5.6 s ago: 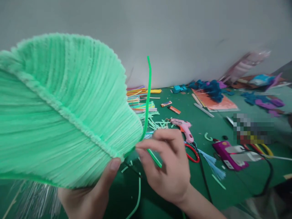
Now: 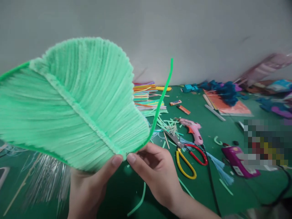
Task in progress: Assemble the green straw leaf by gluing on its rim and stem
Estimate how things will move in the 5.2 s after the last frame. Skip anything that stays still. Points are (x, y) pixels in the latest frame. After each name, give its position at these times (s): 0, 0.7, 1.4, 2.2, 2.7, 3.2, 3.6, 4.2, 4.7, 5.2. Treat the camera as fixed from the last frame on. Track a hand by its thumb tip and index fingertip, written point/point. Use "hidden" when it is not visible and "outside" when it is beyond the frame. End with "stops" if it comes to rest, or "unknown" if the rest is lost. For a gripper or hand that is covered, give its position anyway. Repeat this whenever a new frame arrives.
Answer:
light green pipe-cleaner leaf with wire stem: (75, 106) (90, 108) (118, 113) (102, 176) (113, 169) (117, 163) (121, 163) stops
long bright green pipe cleaner: (157, 114) (162, 113) (170, 103) (152, 128) (142, 146) hidden hidden hidden hidden hidden
left hand: (121, 153)/(107, 137) (121, 145)/(105, 124) (126, 138)/(120, 124) outside/(40, 178) (118, 149)/(113, 145) (119, 148)/(117, 146) (123, 138)/(120, 131) (128, 140)/(124, 135) (127, 141)/(124, 138) (126, 140)/(122, 137)
right hand: (123, 160)/(129, 159) (123, 163)/(130, 151) (137, 144)/(136, 147) (121, 133)/(117, 130) (120, 149)/(114, 146) (128, 145)/(118, 149) (125, 134)/(120, 135) (127, 135)/(126, 137) (127, 138)/(129, 141) (126, 137)/(129, 140)

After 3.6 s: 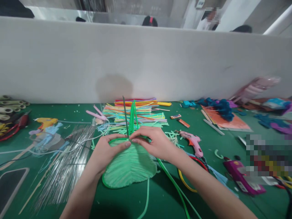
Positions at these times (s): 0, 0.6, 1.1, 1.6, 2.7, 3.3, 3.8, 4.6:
light green pipe-cleaner leaf with wire stem: (129, 163) (128, 161) (129, 163) (128, 162) (128, 165) (133, 169) (129, 171) (128, 173)
long bright green pipe cleaner: hidden hidden hidden hidden (152, 150) (171, 135) (184, 129) (151, 150)
left hand: (132, 143)/(128, 138) (135, 145)/(132, 142) (134, 145)/(131, 144) (134, 145)/(130, 143) (135, 152)/(130, 153) (137, 157)/(132, 158) (136, 158)/(130, 159) (134, 159)/(129, 155)
right hand: (133, 139)/(130, 140) (134, 141)/(133, 142) (134, 143)/(136, 146) (134, 142)/(136, 145) (148, 147)/(148, 150) (151, 137)/(149, 142) (147, 148)/(146, 148) (138, 154)/(135, 155)

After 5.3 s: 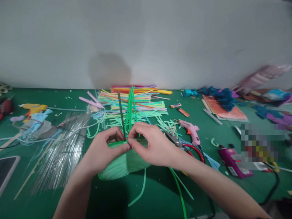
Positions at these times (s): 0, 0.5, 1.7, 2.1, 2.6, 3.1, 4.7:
light green pipe-cleaner leaf with wire stem: (124, 162) (125, 159) (120, 164) (124, 165) (124, 165) (124, 167) (128, 167)
long bright green pipe cleaner: (144, 142) hidden (141, 105) (140, 112) stops
left hand: (130, 143)/(123, 144) (133, 143)/(126, 142) (121, 146)/(115, 143) (123, 143)/(120, 142) (128, 144)/(125, 142) (128, 144)/(125, 144) (131, 144)/(128, 144)
right hand: (132, 141)/(131, 144) (131, 131)/(134, 139) (127, 82)/(125, 66) (125, 140)/(123, 141) (134, 141)/(132, 143) (133, 141)/(133, 141) (136, 139)/(135, 141)

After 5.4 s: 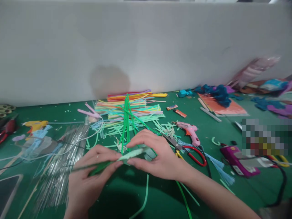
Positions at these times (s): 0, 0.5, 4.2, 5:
light green pipe-cleaner leaf with wire stem: (122, 159) (122, 138) (103, 154) (117, 171)
long bright green pipe cleaner: (136, 119) hidden (158, 96) hidden
left hand: (119, 159)/(120, 158) (101, 152)/(96, 136) (101, 166)/(91, 152) (36, 189)/(65, 164)
right hand: (129, 158)/(128, 150) (145, 147)/(137, 143) (129, 103)/(131, 99) (140, 158)/(136, 163)

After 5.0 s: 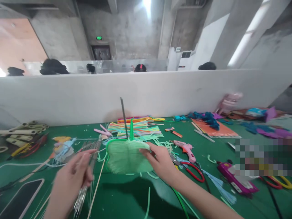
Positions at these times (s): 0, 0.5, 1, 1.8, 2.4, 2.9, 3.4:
light green pipe-cleaner leaf with wire stem: (128, 156) (137, 157) (136, 164) (137, 158) (136, 158) (133, 160) (133, 157)
left hand: (93, 151)/(98, 150) (119, 134)/(118, 133) (104, 154)/(106, 147) (136, 161)/(137, 156) (136, 159)/(134, 158) (135, 159)/(135, 157) (133, 156)/(132, 155)
right hand: (142, 148)/(139, 154) (149, 157)/(145, 155) (148, 156)/(154, 167) (140, 154)/(139, 155) (143, 152)/(141, 153) (140, 153)/(139, 155) (141, 154)/(138, 154)

